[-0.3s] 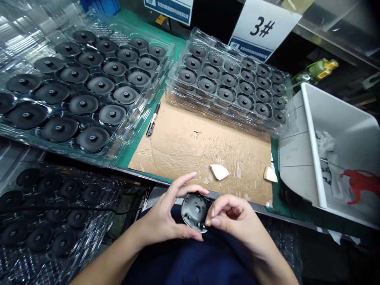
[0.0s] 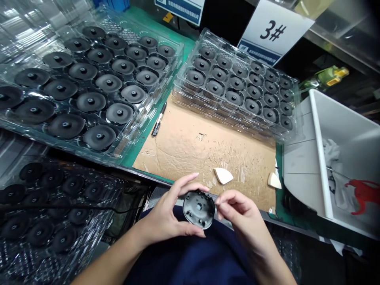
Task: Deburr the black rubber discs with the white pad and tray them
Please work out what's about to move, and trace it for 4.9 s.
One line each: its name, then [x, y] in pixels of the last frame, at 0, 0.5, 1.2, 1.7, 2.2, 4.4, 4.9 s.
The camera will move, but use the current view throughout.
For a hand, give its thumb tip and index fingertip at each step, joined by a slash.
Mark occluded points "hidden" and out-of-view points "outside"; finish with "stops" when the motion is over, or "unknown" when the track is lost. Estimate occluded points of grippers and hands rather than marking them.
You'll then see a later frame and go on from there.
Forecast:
black rubber disc: [198, 209] [199, 209] [212, 221] [233, 260] [251, 281] [125, 2] [121, 24]
left hand: [204, 241]/[196, 176] [210, 239]/[204, 176] [225, 255]/[217, 185] outside/[240, 214] outside/[256, 229] outside/[119, 0] outside
right hand: [220, 203]/[217, 205] [212, 216]/[208, 204] [233, 230]/[231, 224] [260, 283]/[258, 272] outside unknown

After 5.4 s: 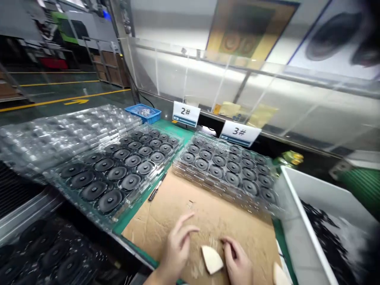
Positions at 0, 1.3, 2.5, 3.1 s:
left hand: [189, 233]/[201, 231] [196, 235]/[197, 234] [173, 257]/[191, 254] [155, 257]/[173, 241]

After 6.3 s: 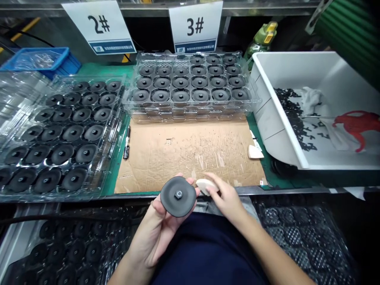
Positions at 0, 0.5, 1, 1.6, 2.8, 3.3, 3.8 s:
black rubber disc: [178, 196] [166, 211] [174, 221] [177, 246] [169, 208] [175, 213] [180, 218]
white fan-shaped pad: [205, 186] [162, 193] [178, 189] [159, 229] [180, 238] [184, 201] [178, 186]
left hand: [158, 199]/[180, 180] [167, 210]/[170, 187] [160, 227]/[176, 198] [160, 225]/[183, 199] [174, 220]/[169, 185] unknown
right hand: [210, 188]/[203, 177] [175, 213]/[159, 200] [198, 193]/[177, 190] [206, 226]/[178, 219] [180, 235]/[160, 221] [198, 222]/[178, 213] [195, 202]/[174, 194]

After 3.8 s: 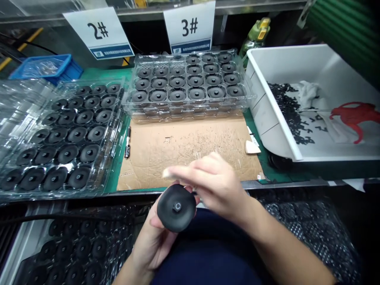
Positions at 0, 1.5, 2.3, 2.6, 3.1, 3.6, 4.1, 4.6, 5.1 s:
black rubber disc: [176, 207] [175, 204] [175, 212] [178, 184] [168, 186] [166, 197] [184, 202] [177, 228] [188, 238]
white fan-shaped pad: [170, 174] [172, 171] [164, 194] [214, 189] [209, 182] [198, 164] stops
left hand: [167, 206]/[174, 183] [166, 203]/[183, 185] [170, 193]/[186, 185] [165, 189]/[177, 168] [155, 193]/[166, 169] [151, 203]/[164, 172] [194, 217]/[163, 175] [184, 250]/[176, 178] [199, 267]/[179, 186]
right hand: [187, 189]/[168, 183] [185, 170]/[168, 170] [187, 195]/[169, 195] [219, 187]/[208, 176] [213, 179]/[203, 174] [203, 169]/[197, 158] [202, 196]/[198, 182] [190, 239]/[185, 220] [204, 254]/[207, 238]

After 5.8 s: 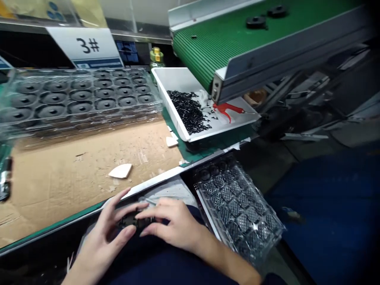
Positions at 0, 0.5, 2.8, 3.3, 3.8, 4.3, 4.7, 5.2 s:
black rubber disc: [137, 220] [214, 187] hidden hidden hidden hidden hidden hidden
black rubber disc: [256, 22] [256, 22] [233, 1] [190, 44] [138, 97] [75, 207] [85, 217] [104, 216]
left hand: [132, 217]/[128, 192] [174, 209]/[174, 195] unknown
right hand: [140, 236]/[137, 218] [217, 184]/[218, 185] [211, 6]/[216, 6] unknown

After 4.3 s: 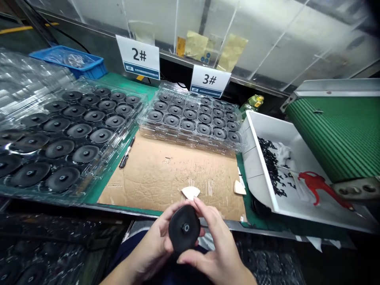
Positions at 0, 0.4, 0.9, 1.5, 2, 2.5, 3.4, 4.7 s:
black rubber disc: [184, 229] [186, 244] [198, 255] [199, 249] [272, 218] [264, 215] [263, 211] [267, 214]
left hand: [171, 244]/[189, 201] [178, 257]/[199, 222] [199, 266]/[224, 243] [200, 239]/[222, 251] [168, 191]/[169, 187] [174, 200]/[178, 194] stops
right hand: [180, 263]/[198, 200] [198, 277]/[209, 219] outside/[221, 244] outside/[222, 229] [267, 218]/[283, 215] [259, 210]/[271, 209] [253, 205]/[268, 208] [253, 212]/[274, 210]

